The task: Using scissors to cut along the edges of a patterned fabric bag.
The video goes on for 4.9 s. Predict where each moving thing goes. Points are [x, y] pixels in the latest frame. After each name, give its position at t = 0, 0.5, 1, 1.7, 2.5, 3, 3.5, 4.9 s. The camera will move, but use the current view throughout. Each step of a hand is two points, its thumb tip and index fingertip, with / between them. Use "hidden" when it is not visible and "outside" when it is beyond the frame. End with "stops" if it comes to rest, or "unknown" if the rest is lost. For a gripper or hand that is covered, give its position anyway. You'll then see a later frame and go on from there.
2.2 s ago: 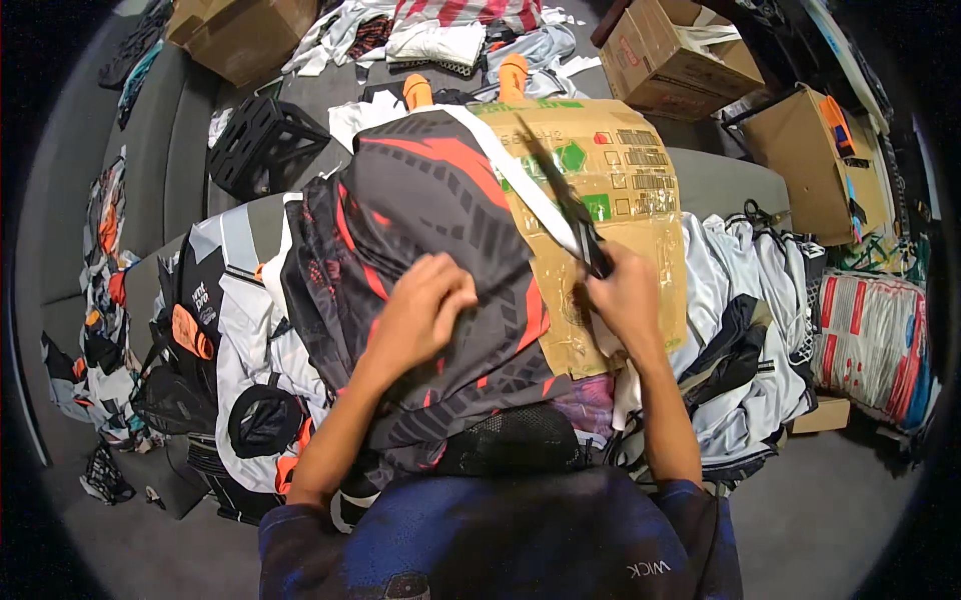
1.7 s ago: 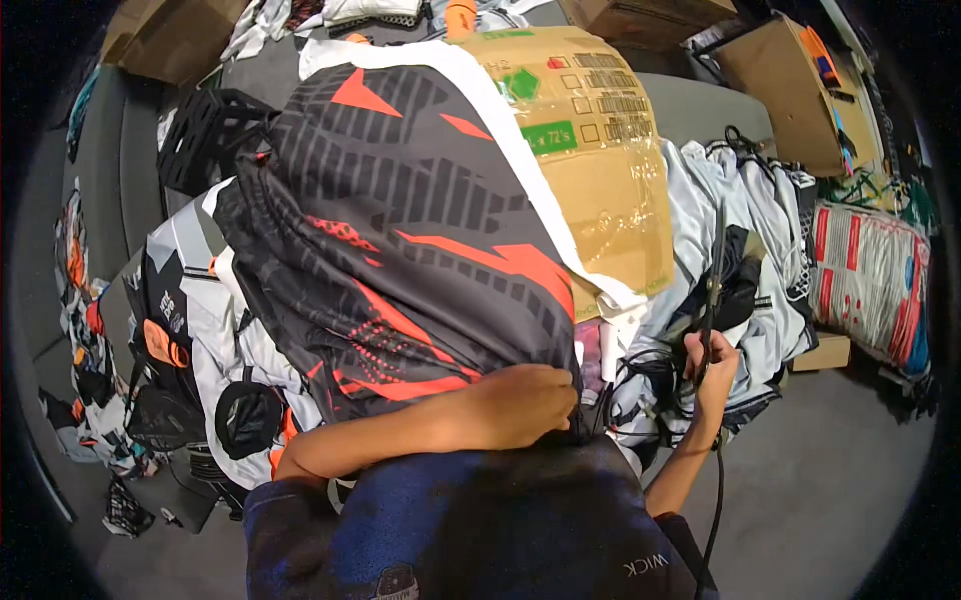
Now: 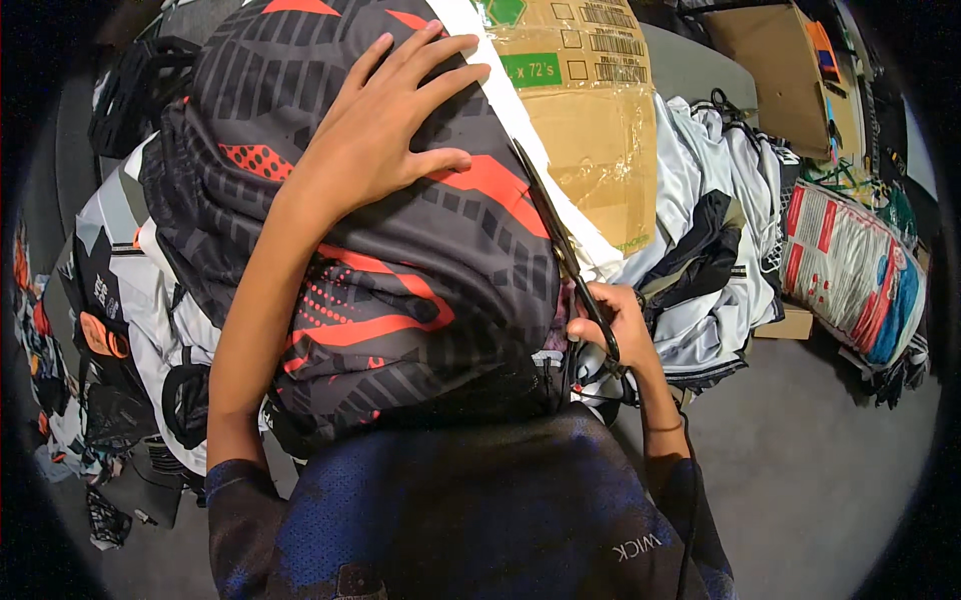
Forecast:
large black scissors: [563, 247] [564, 246] [565, 245] [567, 245] [555, 223] [553, 222] [553, 222] [546, 196]

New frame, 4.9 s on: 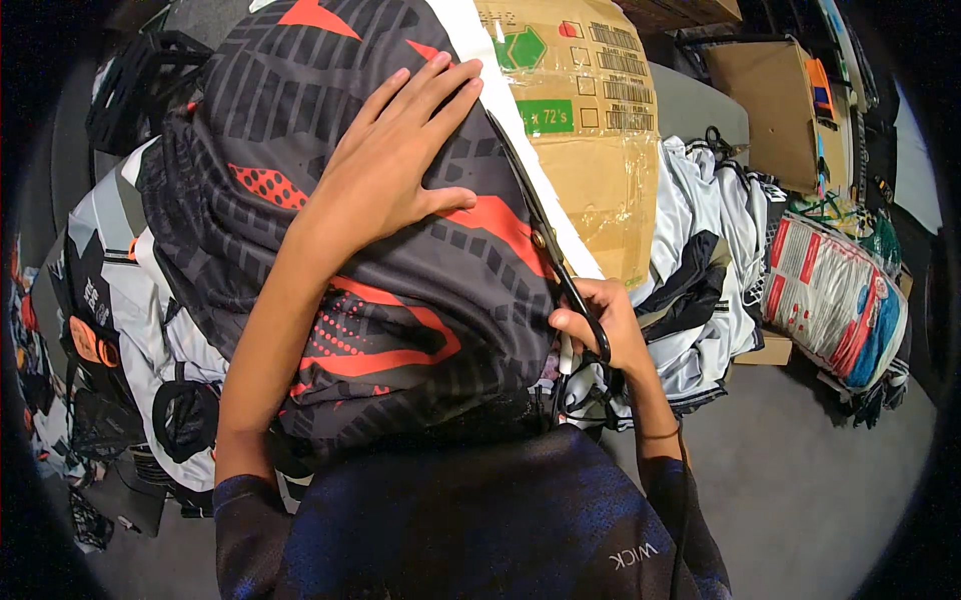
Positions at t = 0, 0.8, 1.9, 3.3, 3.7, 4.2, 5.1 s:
large black scissors: [547, 237] [546, 236] [535, 280] [540, 142] [548, 148] [579, 177] [763, 224]
black and red patterned fabric with white border: hidden [375, 235] [372, 204] [380, 197] [368, 188] [369, 216] [343, 183]
right hand: [547, 319]/[573, 327] [547, 315]/[579, 326] [532, 327]/[549, 345] [526, 202]/[521, 232] [524, 215]/[521, 248] [561, 246]/[554, 267] [732, 332]/[688, 317]

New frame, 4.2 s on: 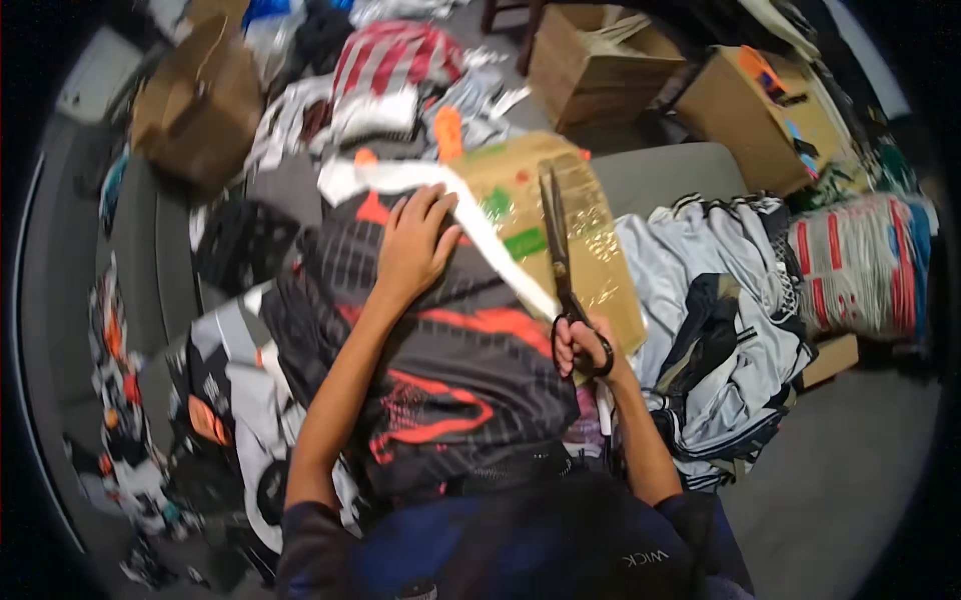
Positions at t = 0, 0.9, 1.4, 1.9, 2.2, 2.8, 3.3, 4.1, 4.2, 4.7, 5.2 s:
large black scissors: [562, 277] [674, 242] [592, 340] [571, 347] [550, 329] [540, 317] [538, 317] [532, 311] [532, 308] [527, 305] [523, 296]
black and red patterned fabric with white border: [428, 337] [408, 318] [417, 330] [419, 352] stops
left hand: [453, 231]/[449, 200] [538, 392]/[563, 356] [557, 381]/[560, 330] [561, 386]/[568, 334] [562, 387]/[573, 335] [559, 384]/[572, 335] [559, 387]/[573, 338] [558, 393]/[568, 352] [560, 394]/[572, 351] [558, 397]/[572, 359] [561, 396]/[568, 365]
right hand: [563, 331]/[565, 349] [677, 335]/[651, 343] [606, 403]/[616, 414] [582, 400]/[602, 407] [560, 384]/[578, 392] [551, 371]/[568, 383] [547, 373]/[568, 386] [543, 365]/[565, 378] [544, 362]/[564, 375] [538, 360]/[560, 374] [534, 349]/[549, 361]

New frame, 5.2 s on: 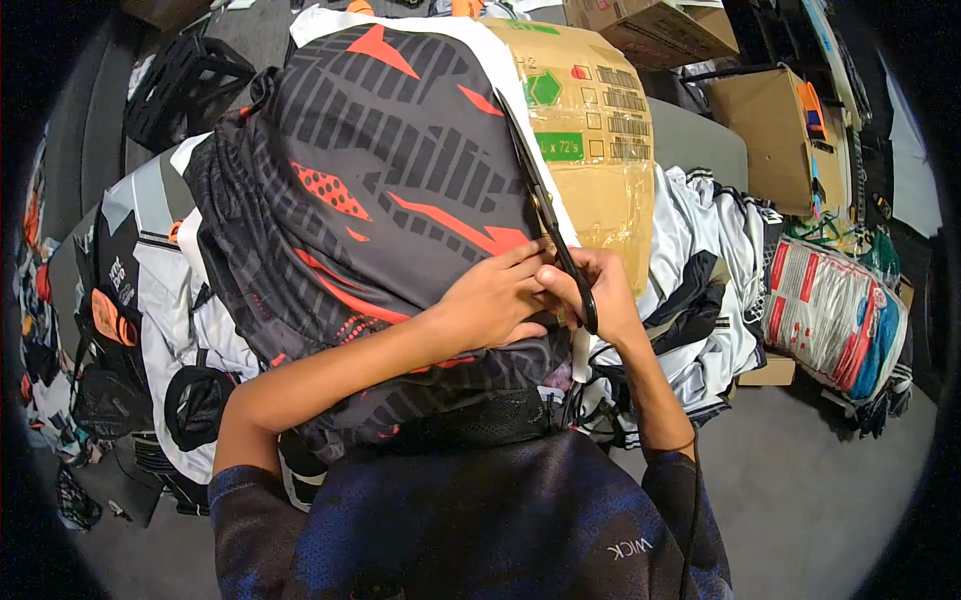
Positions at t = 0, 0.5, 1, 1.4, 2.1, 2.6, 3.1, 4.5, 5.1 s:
large black scissors: [544, 204] [543, 193] [537, 182] [537, 172] [530, 155] [532, 146] [537, 146] [392, 63] [556, 128]
black and red patterned fabric with white border: [383, 234] [382, 234] [382, 235] [383, 233] [376, 231] [371, 230] [371, 228] [304, 263] [341, 242]
left hand: [540, 329]/[556, 295] [541, 330]/[557, 295] [541, 330]/[554, 296] [536, 331]/[558, 290] [538, 337]/[569, 290] [537, 340]/[575, 291] [537, 338]/[580, 291] [410, 390]/[406, 398] [395, 324]/[412, 288]
right hand: [541, 272]/[550, 290] [542, 259]/[550, 280] [533, 250]/[554, 274] [530, 233]/[555, 263] [532, 218]/[556, 247] [540, 204]/[568, 237] [548, 201]/[573, 235] [372, 117]/[399, 142] [540, 183]/[550, 198]

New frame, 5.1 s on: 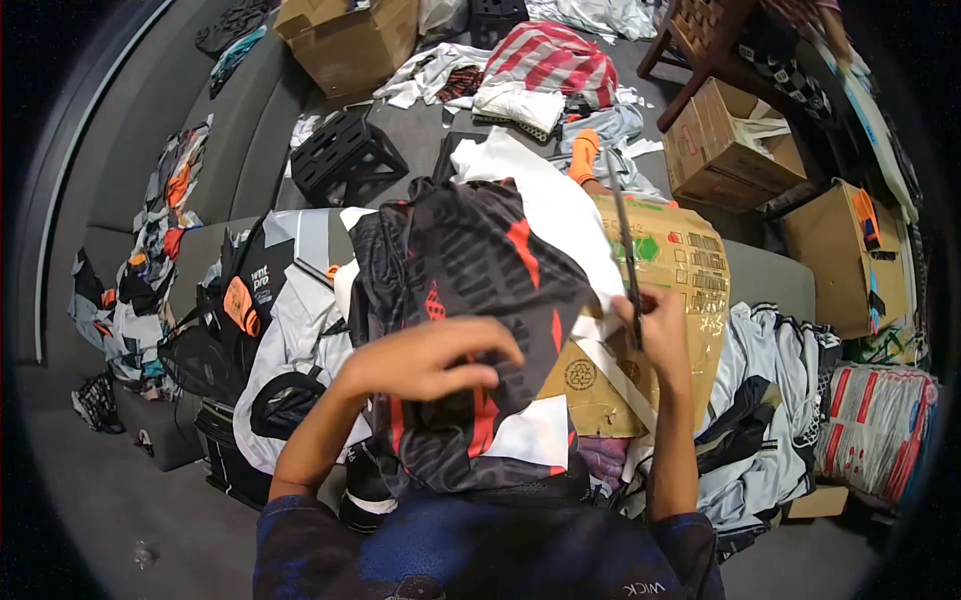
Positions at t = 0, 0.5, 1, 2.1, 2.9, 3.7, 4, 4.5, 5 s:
large black scissors: [629, 262] [662, 353] [620, 303] [634, 406] [630, 392] [657, 410] [749, 412] [694, 439] [627, 405]
black and red patterned fabric with white border: [468, 315] [495, 311] [468, 314] [477, 340] hidden [478, 346] [482, 341] [484, 335] [479, 343]
left hand: [491, 379]/[509, 359] [494, 308]/[499, 293] [447, 390]/[451, 382] [558, 330]/[589, 287] unknown
right hand: [614, 304]/[621, 317] [640, 400]/[641, 407] [619, 356]/[625, 363] [638, 470]/[664, 464] [631, 455]/[657, 449] [651, 467]/[672, 470] [732, 471]/[727, 477] [699, 499]/[690, 493] [621, 464]/[645, 460]

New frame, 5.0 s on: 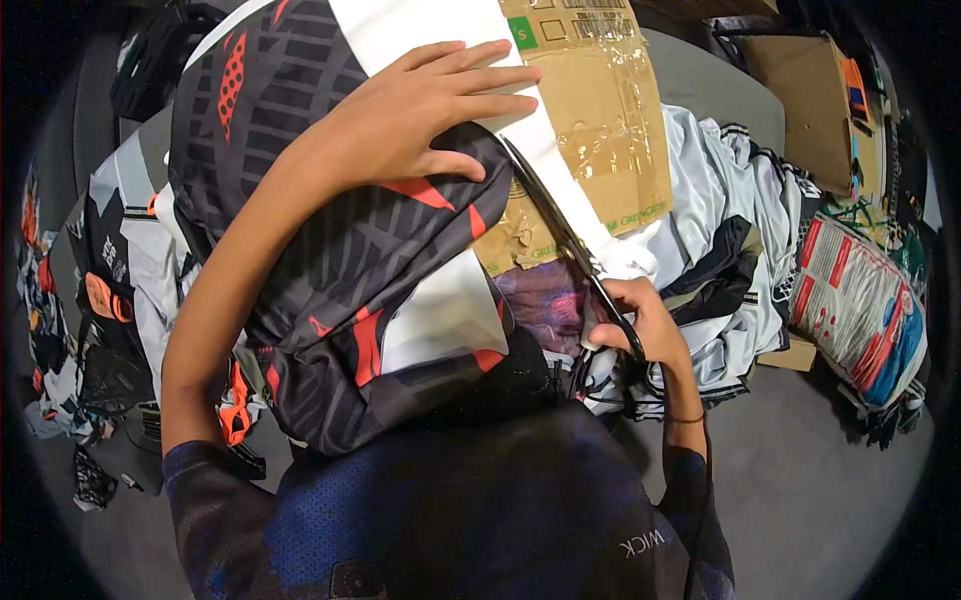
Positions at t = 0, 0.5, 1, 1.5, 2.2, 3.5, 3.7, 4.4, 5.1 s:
large black scissors: [578, 255] [569, 234] [570, 234] [571, 234] [582, 228] [602, 207] [604, 205] [608, 203] [585, 192]
left hand: [469, 159]/[531, 103] [468, 151]/[529, 95] [460, 156]/[538, 98] [456, 156]/[536, 98] [457, 161]/[537, 97] [456, 160]/[534, 94] [455, 160]/[533, 95] [474, 145]/[525, 52] unknown
right hand: [583, 342]/[611, 327] [568, 325]/[602, 314] [567, 322]/[600, 315] [572, 321]/[607, 314] [593, 312]/[632, 305] [629, 283]/[668, 276] [631, 279]/[673, 270] [641, 288]/[675, 270] [628, 276]/[655, 260]

